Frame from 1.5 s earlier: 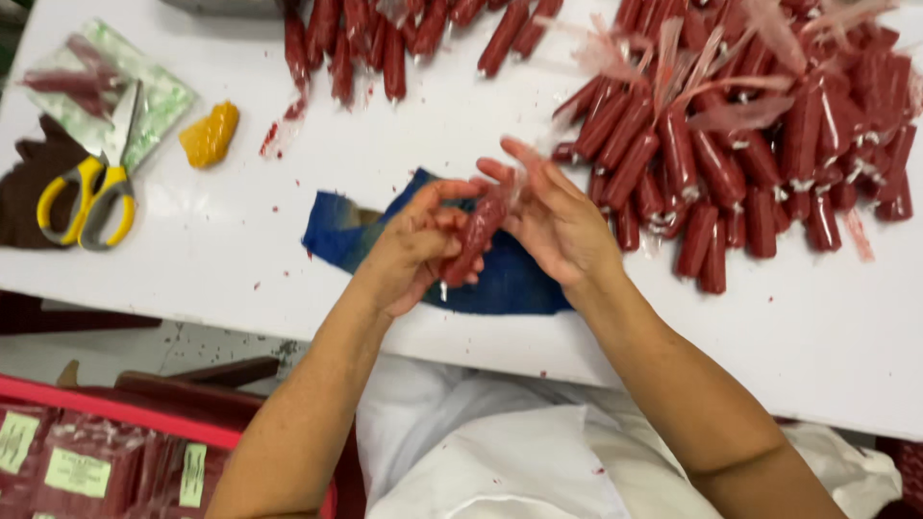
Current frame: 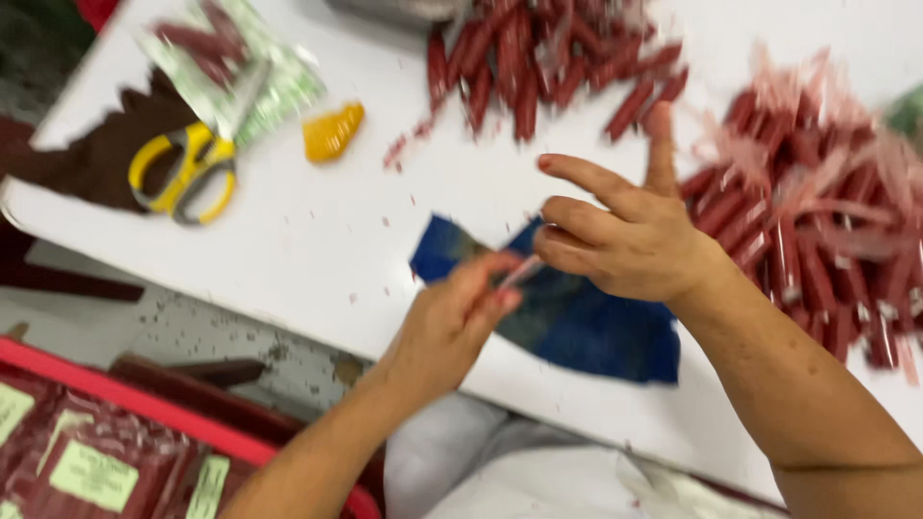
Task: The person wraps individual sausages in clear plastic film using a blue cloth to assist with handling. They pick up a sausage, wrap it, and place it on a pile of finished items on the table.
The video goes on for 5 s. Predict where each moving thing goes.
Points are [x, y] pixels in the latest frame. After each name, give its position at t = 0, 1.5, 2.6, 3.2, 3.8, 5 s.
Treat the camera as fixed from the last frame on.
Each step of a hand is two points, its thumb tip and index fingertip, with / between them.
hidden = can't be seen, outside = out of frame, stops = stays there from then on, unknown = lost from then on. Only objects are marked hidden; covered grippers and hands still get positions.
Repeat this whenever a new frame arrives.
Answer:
red sausage in clear film: [498, 285] [604, 410] [606, 332] [796, 233] [801, 240] [801, 240]
red sausage in clear film: [629, 108] hidden hidden [654, 98] [621, 303] [454, 274]
left hand: [508, 295]/[517, 266] [616, 402]/[619, 419] [605, 334]/[569, 291] [646, 110]/[661, 65] [629, 318]/[627, 303] [500, 263]/[502, 220]
right hand: [536, 232]/[557, 244] [652, 389]/[649, 383] [584, 329]/[604, 313] [762, 246]/[773, 207] [713, 234]/[682, 199] [503, 219]/[493, 231]

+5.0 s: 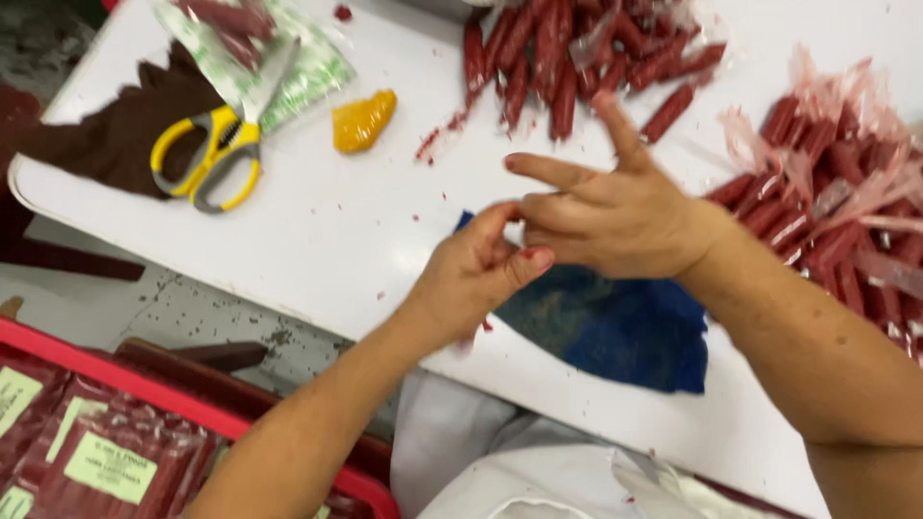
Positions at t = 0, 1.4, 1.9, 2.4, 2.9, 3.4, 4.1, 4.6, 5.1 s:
red sausage in clear film: [493, 281] [606, 379] [656, 387] [640, 344] [636, 332] [656, 338] [885, 208] stops
red sausage in clear film: [666, 112] [666, 112] [666, 112] [666, 112] [666, 112] [666, 112] [640, 226] [562, 287] [516, 301]
left hand: [543, 271]/[541, 225] [569, 391]/[573, 392] [653, 357]/[647, 350] [658, 392]/[635, 340] [611, 292]/[595, 242] [636, 310]/[632, 310] [680, 230]/[678, 233] [592, 314]/[593, 262] [563, 266]/[566, 242]
right hand: [545, 226]/[532, 236] [632, 414]/[616, 422] [659, 367]/[655, 372] [637, 348]/[639, 337] [630, 325]/[655, 297] [654, 346]/[636, 340] [693, 250]/[697, 204] [609, 272]/[592, 285] [574, 228]/[578, 229]

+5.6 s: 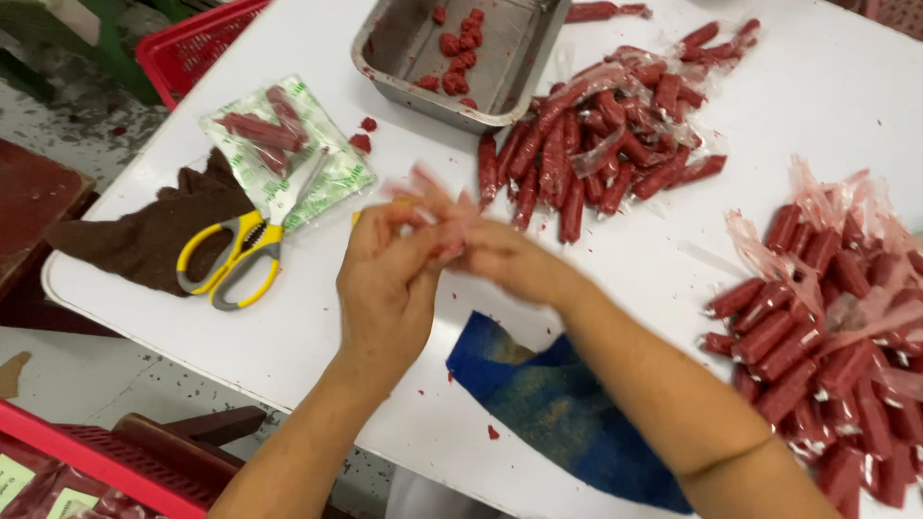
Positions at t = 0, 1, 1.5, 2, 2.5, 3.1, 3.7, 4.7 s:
red sausage in clear film: [430, 252] outside [649, 497] [618, 443] [672, 407] [763, 398] stops
red sausage in clear film: [697, 170] [697, 170] [697, 170] [697, 170] [697, 170] [748, 307] [695, 484] [573, 468]
left hand: [447, 256]/[457, 253] outside [644, 472]/[627, 484] [632, 467]/[588, 410] [653, 281]/[654, 288] [720, 313]/[738, 265] [689, 448]/[669, 369] [570, 452]/[564, 451]
right hand: [455, 249]/[417, 237] outside [659, 485]/[648, 502] [614, 448]/[630, 435] [672, 379]/[660, 377] [795, 355]/[760, 312] [747, 395]/[743, 335] [619, 417]/[619, 416]

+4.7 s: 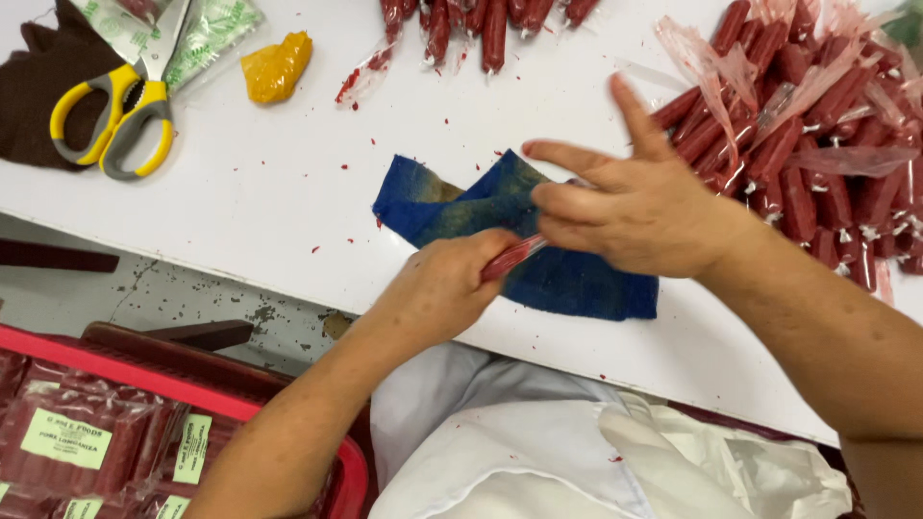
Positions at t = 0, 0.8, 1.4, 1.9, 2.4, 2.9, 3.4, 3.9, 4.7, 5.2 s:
red sausage in clear film: [498, 265] [332, 57] [546, 275] [593, 410] [609, 271] [596, 279] [599, 261] [569, 62] stops
red sausage in clear film: [580, 9] [580, 9] [580, 9] [580, 9] [580, 9] [580, 9] [580, 9] outside [528, 205] [471, 237]
left hand: [506, 265]/[502, 268] [351, 67]/[371, 55] [403, 289]/[433, 254] [555, 339]/[562, 338] [583, 256]/[587, 257] [595, 296]/[566, 268] [597, 235]/[600, 239] [606, 1]/outside [546, 239]/[534, 220] [515, 264]/[516, 175]
right hand: [545, 217]/[550, 222] outside/[321, 1] [528, 271]/[526, 265] [610, 376]/[610, 381] [602, 270]/[598, 278] [592, 275]/[584, 266] [566, 251]/[562, 242] [739, 97]/[771, 34] [560, 188]/[567, 204] [518, 209]/[495, 221]

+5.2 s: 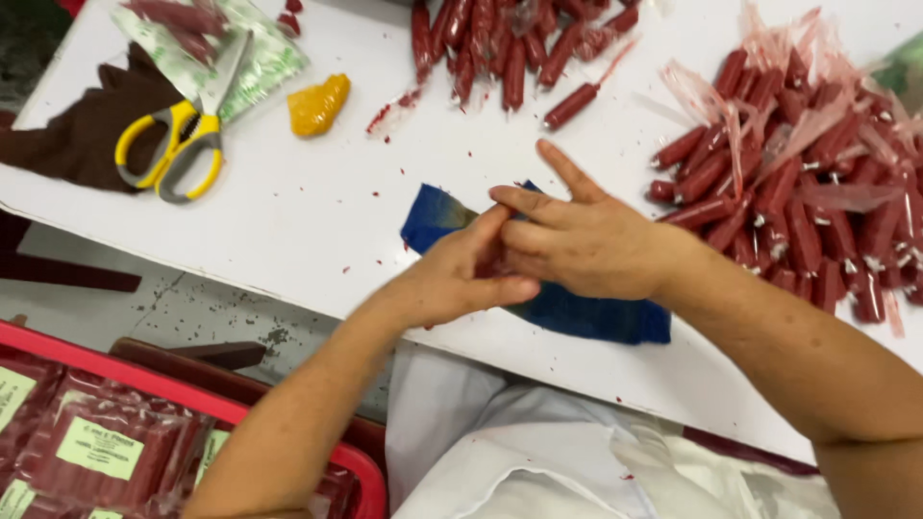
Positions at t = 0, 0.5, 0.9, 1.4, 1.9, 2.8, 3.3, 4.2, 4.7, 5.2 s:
red sausage in clear film: [490, 264] [389, 214] [507, 154] [572, 303] [579, 307] [614, 304] [637, 297] [630, 201] [627, 156] [627, 156]
red sausage in clear film: [560, 53] [560, 53] [560, 53] [560, 53] [560, 53] [560, 53] [560, 53] [564, 216] [556, 292] [540, 291]
left hand: [533, 289]/[531, 209] [434, 211]/[441, 204] [503, 160]/[508, 173] [552, 372]/[556, 386] [598, 324]/[609, 347] [612, 322]/[592, 306] [647, 294]/[652, 297] [619, 180]/[612, 188] [569, 306]/[556, 309] [553, 303]/[541, 315]
right hand: [534, 239]/[512, 249] outside [538, 184]/[528, 204] [556, 355]/[545, 365] [629, 307]/[630, 301] [613, 321]/[612, 291] [634, 306]/[596, 256] [719, 188]/[691, 139] [600, 276]/[571, 263] [576, 277]/[587, 289]

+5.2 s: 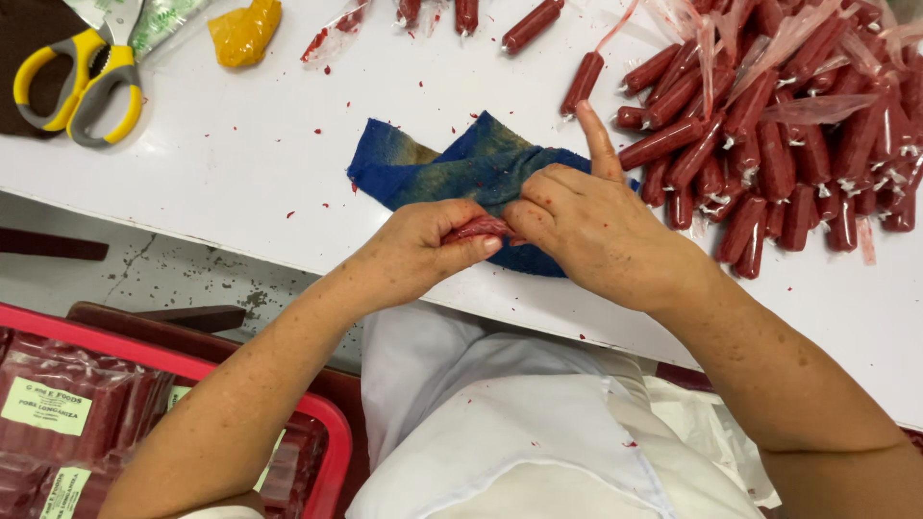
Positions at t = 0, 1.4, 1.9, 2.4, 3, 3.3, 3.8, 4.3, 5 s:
red sausage in clear film: [479, 229] [264, 136] [532, 180] [563, 286] [589, 271] [579, 240] [582, 231] [598, 180] [627, 83]
red sausage in clear film: outside outside outside outside outside outside outside outside [521, 194]
left hand: [497, 243]/[486, 256] [329, 148]/[346, 147] [450, 196]/[469, 207] [531, 326]/[528, 340] [567, 246]/[560, 249] [580, 267]/[552, 240] [582, 216]/[583, 207] [372, 27]/outside [538, 190]/[524, 136]

